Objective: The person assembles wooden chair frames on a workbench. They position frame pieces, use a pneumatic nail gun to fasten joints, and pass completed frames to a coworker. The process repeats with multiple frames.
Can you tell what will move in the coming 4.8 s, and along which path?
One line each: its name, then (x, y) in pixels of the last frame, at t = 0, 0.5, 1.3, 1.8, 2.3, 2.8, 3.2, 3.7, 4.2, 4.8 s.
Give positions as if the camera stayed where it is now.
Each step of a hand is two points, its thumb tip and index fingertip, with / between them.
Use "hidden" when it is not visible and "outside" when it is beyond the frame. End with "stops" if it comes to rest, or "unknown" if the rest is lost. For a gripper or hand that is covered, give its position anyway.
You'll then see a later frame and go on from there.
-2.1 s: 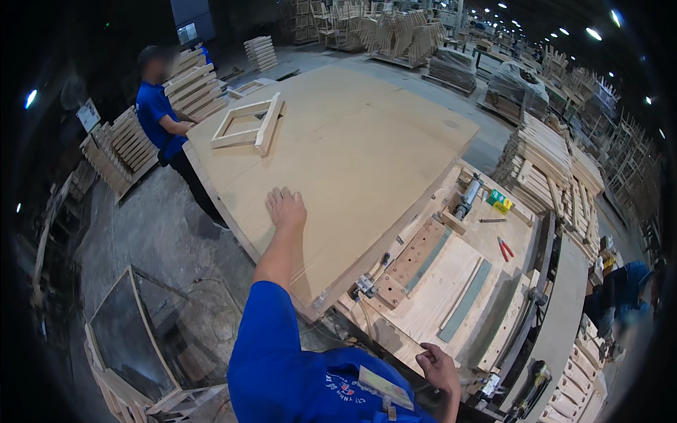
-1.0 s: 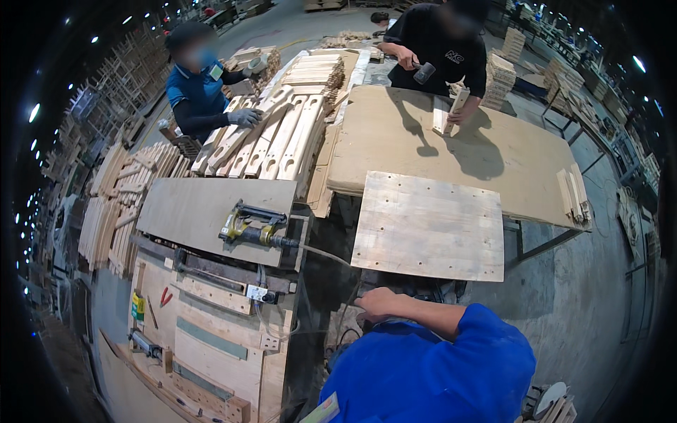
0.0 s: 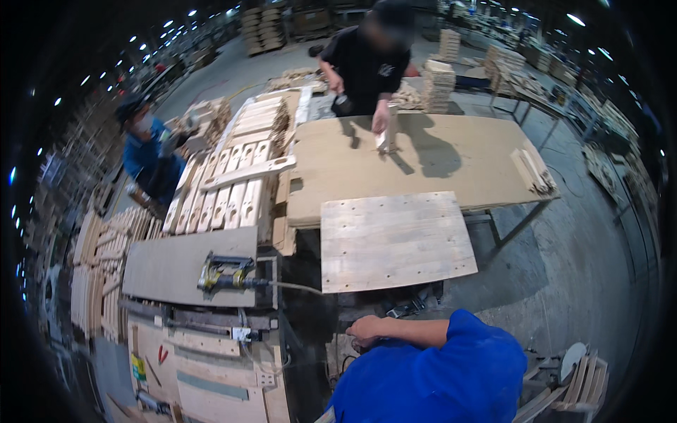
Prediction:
left hand: outside (241, 362)/(240, 371) (242, 355)/(240, 363) (241, 356)/(239, 364) (240, 357)/(237, 365) (237, 351)/(235, 359) (236, 347)/(234, 355) (235, 349)/(232, 356) stops
right hand: (355, 346)/(352, 336) (385, 343)/(385, 330) (403, 330)/(407, 333) (393, 333)/(399, 331) (401, 326)/(406, 323) (405, 323)/(411, 318) stops

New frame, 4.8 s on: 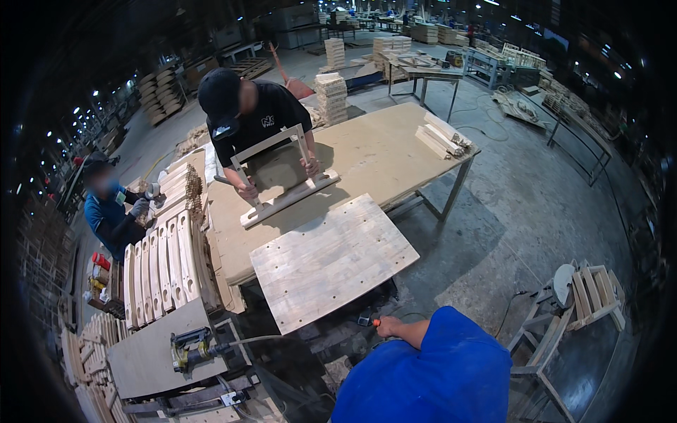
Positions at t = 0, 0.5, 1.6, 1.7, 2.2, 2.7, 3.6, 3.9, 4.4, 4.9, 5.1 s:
light wooden chair frame: (280, 177) (280, 177) (280, 177) (280, 177) (297, 241) (257, 261) outside outside outside stops
left hand: (235, 418)/outside (235, 422)/outside outside outside outside (260, 406)/(256, 401) outside outside outside outside outside
right hand: (377, 329)/(380, 323) (377, 329)/(380, 322) (306, 256)/(308, 246) (305, 223)/(306, 209) (304, 216)/(303, 210) (283, 218)/(285, 208) (185, 421)/(180, 409) outside outside outside outside

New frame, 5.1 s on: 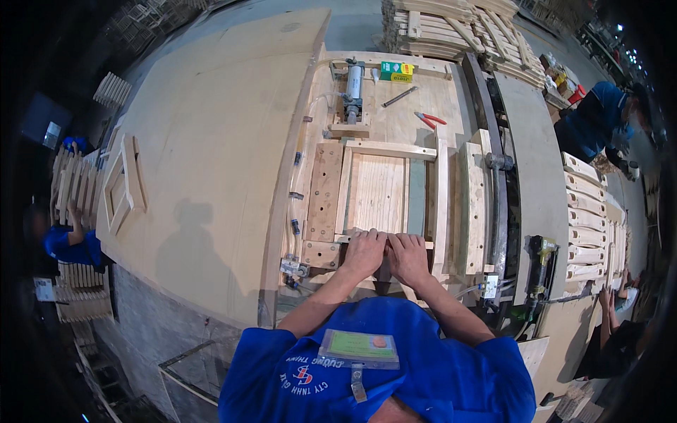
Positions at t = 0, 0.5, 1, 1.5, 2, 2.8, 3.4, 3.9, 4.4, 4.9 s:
dark rubber mallet: (497, 188) (497, 188) (497, 188) (497, 188) (497, 188) (486, 186) (441, 274) (584, 114) (347, 130) (376, 140)
left hand: (380, 245)/(379, 239) (377, 243)/(374, 236) (322, 247)/(321, 239) (376, 234)/(375, 228) (397, 223)/(392, 223) (401, 221)/(396, 220) (399, 224)/(393, 223) stops
right hand: (389, 248)/(389, 237) (383, 238)/(389, 238) (377, 238)/(384, 240) (385, 242)/(388, 238) (493, 278)/(506, 267) (476, 197)/(484, 193) (446, 291)/(446, 295) (564, 153)/(515, 149) (363, 151)/(371, 172) (387, 166)/(389, 181)

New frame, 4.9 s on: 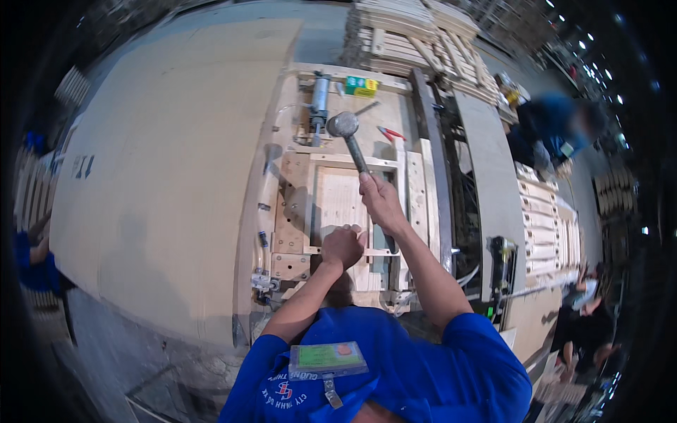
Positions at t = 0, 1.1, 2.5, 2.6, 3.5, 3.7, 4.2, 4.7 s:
dark rubber mallet: (355, 153) (446, 195) stops
yellow pneumatic nail gun: (502, 262) (509, 269) (419, 269) (418, 270) (423, 178) (418, 174) (412, 167) (344, 153)
left hand: (365, 237)/(357, 234) (366, 238)/(361, 238) (419, 281)/(417, 294) (419, 283)/(416, 295) (417, 192)/(419, 200) (415, 190)/(416, 198) (413, 182)/(414, 185) (358, 170)/(361, 169)
right hand: (364, 179)/(363, 194) (495, 265)/(514, 260) (423, 271)/(418, 275) (421, 271)/(417, 276) (429, 168)/(421, 179) (425, 165)/(418, 177) (412, 164)/(412, 167) (348, 163)/(353, 152)

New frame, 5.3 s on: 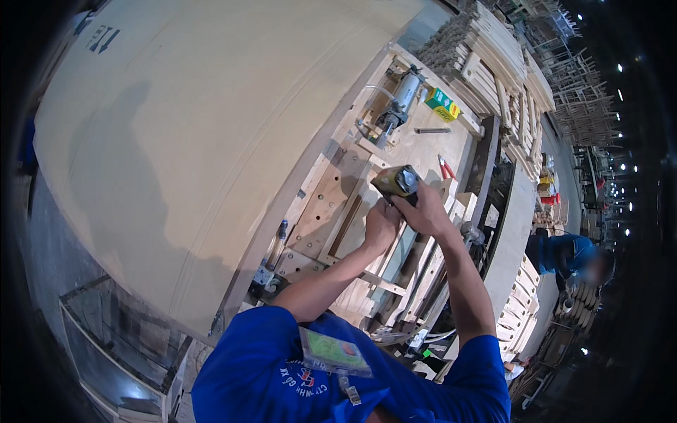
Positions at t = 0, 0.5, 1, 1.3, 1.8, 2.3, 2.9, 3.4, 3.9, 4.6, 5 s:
light wooden chair frame: (389, 231) (389, 231) (389, 231) (389, 231) (389, 231) (386, 229) (380, 223) (379, 225) (399, 227) (322, 160) (138, 120)
yellow pneumatic nail gun: (398, 188) (355, 254) (348, 256) (396, 278) (481, 327) (476, 325) stops
left hand: (394, 202)/(398, 206) (361, 268)/(371, 272) (361, 276)/(372, 275) (352, 287)/(353, 280) (313, 287)/(311, 277) (374, 286)/(375, 272) (368, 280)/(370, 269) (362, 278)/(363, 267) (389, 284)/(384, 270) (337, 262)/(325, 248) (132, 163)/(121, 156)
right hand: (395, 199)/(400, 183) (355, 271)/(354, 255) (352, 276)/(355, 256) (389, 289)/(391, 266) (475, 329)/(489, 322) (469, 325)/(488, 320) (415, 344)/(406, 341) (422, 340)/(422, 337) (429, 281)/(436, 271) (451, 295)/(455, 266) (442, 295)/(443, 276)

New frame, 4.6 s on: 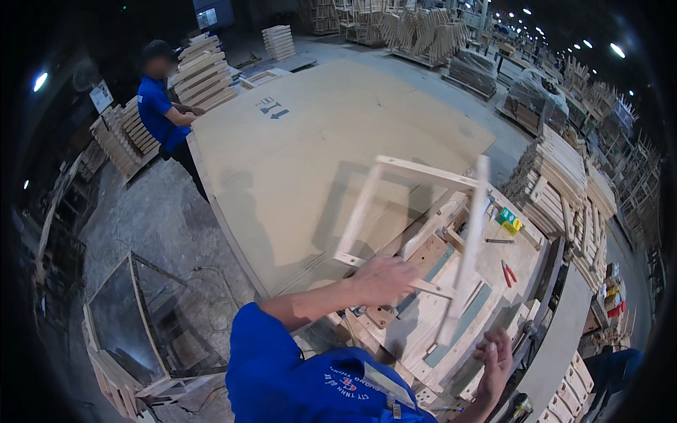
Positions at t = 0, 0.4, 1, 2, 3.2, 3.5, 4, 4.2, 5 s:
light wooden chair frame: (418, 227) (308, 178) (247, 110) stops
light wooden chair frame: hidden hidden hidden hidden outside hidden (489, 422) (480, 348) (465, 309)
left hand: (412, 292)/(408, 280) (299, 196)/(293, 189) (358, 220)/(353, 209) (427, 403)/(429, 398) outside outside (469, 392)/(480, 362) (446, 370)/(463, 343) (422, 341)/(421, 332)
right hand: (491, 345)/(500, 329) (486, 356)/(490, 346) (453, 376)/(461, 366) outside outside outside outside (493, 387)/(514, 377) (468, 334)/(482, 330)

